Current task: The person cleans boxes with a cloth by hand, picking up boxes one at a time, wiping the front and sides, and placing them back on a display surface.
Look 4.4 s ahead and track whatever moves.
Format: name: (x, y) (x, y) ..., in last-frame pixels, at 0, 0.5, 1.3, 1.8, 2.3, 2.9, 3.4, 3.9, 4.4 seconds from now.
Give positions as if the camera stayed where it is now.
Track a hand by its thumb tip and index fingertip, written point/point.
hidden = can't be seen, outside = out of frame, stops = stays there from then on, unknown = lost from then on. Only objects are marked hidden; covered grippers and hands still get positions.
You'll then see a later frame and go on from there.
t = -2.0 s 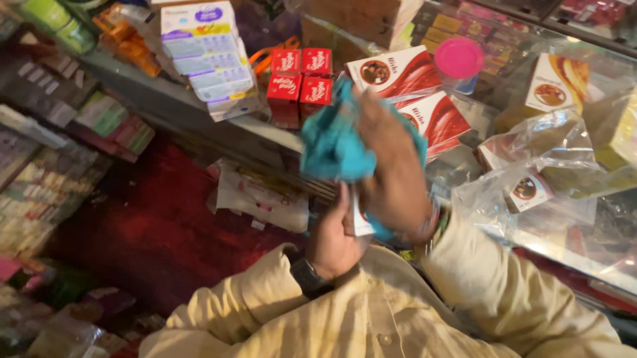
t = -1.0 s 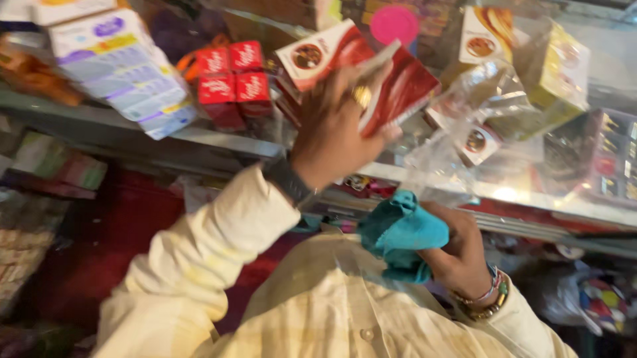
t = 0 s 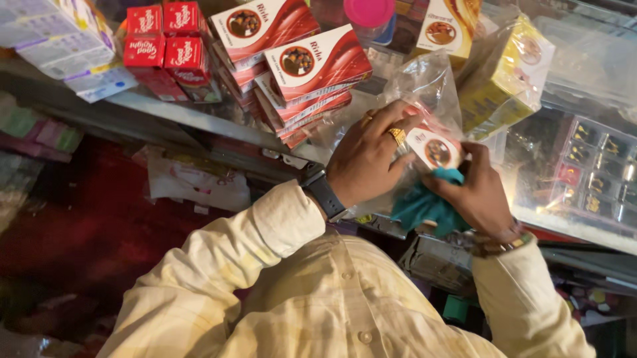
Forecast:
teal cloth: (428, 204) (533, 263) (483, 261) (379, 249) (206, 198) (185, 107) (215, 157) (214, 176) (230, 79)
red and white Ritha box: (428, 141) (545, 170) (484, 171) (362, 146) (254, 120) (250, 183) (211, 152) (220, 189) (231, 172)
clear plastic bag: (418, 109) (390, 167) outside hidden hidden hidden hidden hidden hidden
left hand: (412, 162)/(421, 114) (369, 164)/(376, 146) outside (336, 187)/(321, 106) (228, 175)/(271, 163) (195, 185)/(224, 174) (160, 175)/(201, 146) (183, 187)/(193, 164) (182, 182)/(193, 173)
right hand: (427, 180)/(460, 146) (542, 225)/(479, 166) (523, 217)/(445, 165) (378, 218)/(374, 153) (237, 214)/(210, 167) (219, 151)/(186, 102) (232, 197)/(230, 152) (241, 208)/(219, 168) (232, 118)/(224, 65)

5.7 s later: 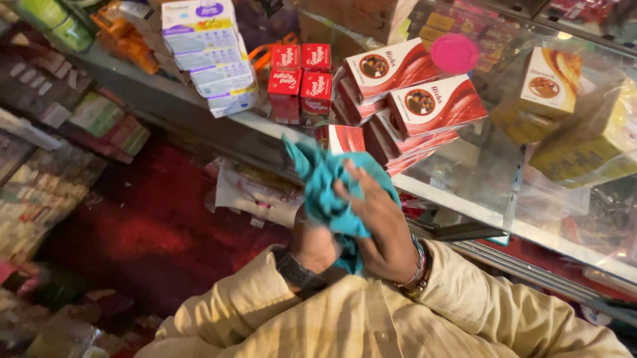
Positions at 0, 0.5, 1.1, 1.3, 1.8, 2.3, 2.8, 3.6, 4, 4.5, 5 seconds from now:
teal cloth: (333, 191) (325, 212) (359, 144) (323, 239) (319, 199) (383, 205) (399, 137) (372, 188) (348, 230) (395, 241) (447, 213)
red and white Ritha box: (340, 144) (328, 151) (329, 147) (330, 145) (347, 122) (341, 138) (336, 153) (331, 155) (334, 146) (341, 178) (379, 165)
left hand: (333, 191)/(347, 182) (306, 172)/(332, 151) (347, 189)/(350, 159) (335, 174)/(340, 140) (343, 213)/(332, 172) (385, 233)/(376, 162) (317, 172)/(340, 139) (289, 145)/(334, 134) (366, 205)/(355, 170) (318, 181)/(327, 164) (387, 198)/(380, 142)
right hand: (362, 227)/(337, 190) (369, 234)/(342, 203) (380, 133)/(374, 82) (339, 216)/(330, 172) (347, 203)/(326, 154) (412, 193)/(398, 170) (393, 167)/(384, 137) (394, 218)/(379, 206) (360, 212)/(359, 150) (456, 240)/(425, 231) (439, 201)/(428, 153)

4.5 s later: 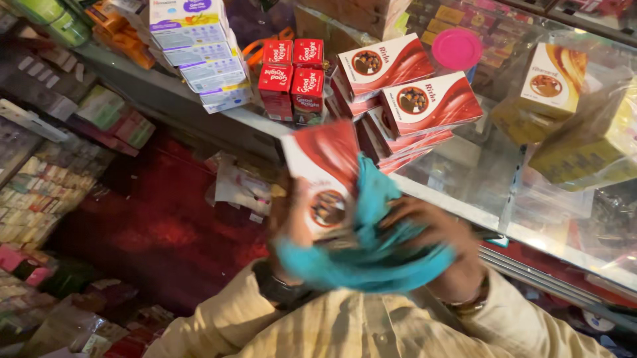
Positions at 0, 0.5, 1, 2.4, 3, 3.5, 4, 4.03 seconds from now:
teal cloth: (373, 244) (424, 218) (422, 234) (451, 160) (372, 232) (405, 208) (333, 213) (333, 212)
red and white Ritha box: (324, 179) (354, 167) (375, 259) (429, 219) (396, 175) (348, 187) (324, 148) (326, 150)
left hand: (301, 181)/(312, 165) (358, 201)/(360, 144) (348, 208)/(377, 196) (416, 213)/(419, 170) (358, 172)/(382, 148) (310, 158)/(353, 135) (320, 157)/(340, 125) (322, 158)/(341, 125)
right hand: (433, 245)/(403, 235) (415, 205)/(407, 157) (386, 220)/(373, 191) (437, 199)/(441, 179) (396, 250)/(386, 222) (388, 237)/(392, 199) (347, 221)/(344, 178) (349, 214)/(345, 171)

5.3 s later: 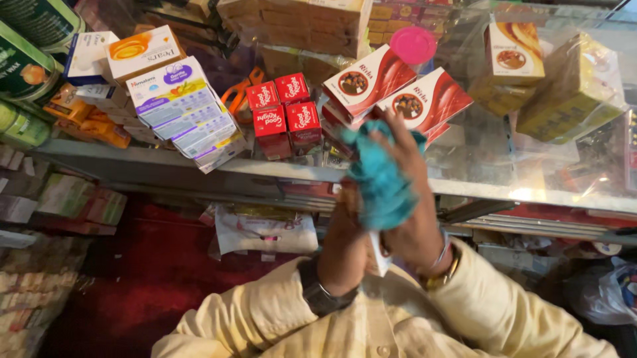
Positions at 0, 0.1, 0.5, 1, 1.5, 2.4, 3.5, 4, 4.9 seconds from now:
teal cloth: (382, 177) (378, 149) (392, 199) (444, 153) (522, 174) (483, 173) (396, 189) (424, 188) (431, 197)
red and white Ritha box: (376, 234) (365, 212) (373, 167) (407, 132) (482, 177) (429, 180) (368, 122) (370, 124) (387, 135)
left hand: (392, 211)/(385, 162) (384, 205)/(380, 166) (367, 169)/(344, 121) (448, 191)/(403, 126) (513, 211)/(486, 143) (436, 184)/(447, 159) (389, 164)/(393, 136) (378, 161)/(396, 133) (411, 175)/(417, 151)
right hand: (369, 190)/(372, 147) (385, 172)/(386, 137) (403, 206)/(388, 176) (429, 181)/(426, 159) (496, 164)/(483, 104) (473, 176)/(469, 131) (416, 206)/(410, 171) (440, 214)/(429, 181) (441, 221)/(422, 176)

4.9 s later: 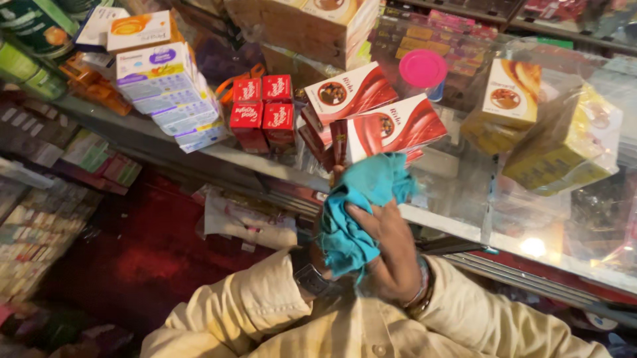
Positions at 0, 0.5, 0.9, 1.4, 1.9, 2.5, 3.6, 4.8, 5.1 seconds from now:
teal cloth: (358, 209) (364, 226) (390, 227) (475, 292) (389, 226) (383, 275) (509, 201) (455, 174) (491, 188)
red and white Ritha box: (355, 144) (357, 166) (361, 186) (365, 210) (346, 197) (319, 180) (371, 78) stops
white and gold box: (512, 89) (512, 89) (512, 89) (512, 89) (512, 89) (512, 89) (538, 84) (496, 194) (460, 202)
left hand: (356, 185)/(373, 164) (330, 172)/(373, 182) (385, 207)/(391, 179) (336, 180)/(385, 181) (369, 216)/(379, 199) (295, 149)/(315, 137) (549, 122)/(538, 70) (452, 226)/(448, 166) (444, 220)/(447, 167)
right hand: (363, 234)/(354, 187) (379, 268)/(357, 247) (402, 231)/(390, 200) (410, 278)/(396, 239) (404, 214)/(415, 173) (416, 263)/(393, 236) (545, 191)/(555, 178) (458, 201)/(469, 178) (464, 204)/(472, 180)

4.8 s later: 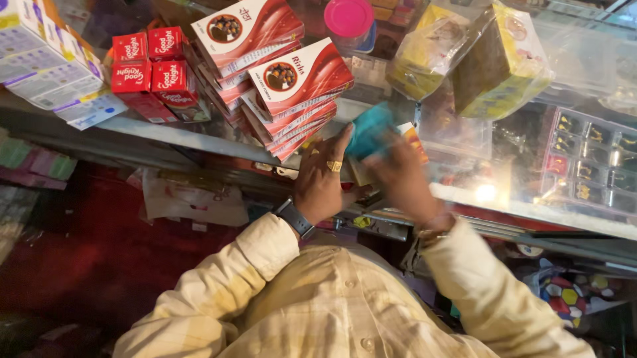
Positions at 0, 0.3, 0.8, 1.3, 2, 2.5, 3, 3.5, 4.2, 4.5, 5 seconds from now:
teal cloth: (370, 134) (410, 145) (392, 178) (410, 152) (402, 140) (363, 167) (378, 161) (389, 163) (335, 192) (374, 148) (344, 176)
white and gold box: (400, 151) (364, 163) (393, 149) (347, 175) (356, 163) (426, 149) (431, 145) (414, 135) (354, 128) (350, 124) (368, 119)
left hand: (369, 189)/(347, 126) (362, 184)/(348, 127) (360, 179)/(356, 127) (359, 190)/(345, 128) (372, 168)/(354, 131) (369, 174)/(375, 161) (375, 165)/(373, 162) (377, 163)/(389, 150) (331, 152)/(356, 161) (349, 165)/(369, 142) (359, 150)/(366, 128)
right hand: (376, 163)/(385, 137) (386, 165)/(390, 139) (354, 193)/(355, 164) (381, 183)/(377, 160) (398, 158)/(411, 142) (385, 181)/(390, 155) (382, 169)/(386, 151) (387, 172)/(403, 135) (343, 203)/(362, 150) (376, 163)/(384, 120) (360, 193)/(379, 138)

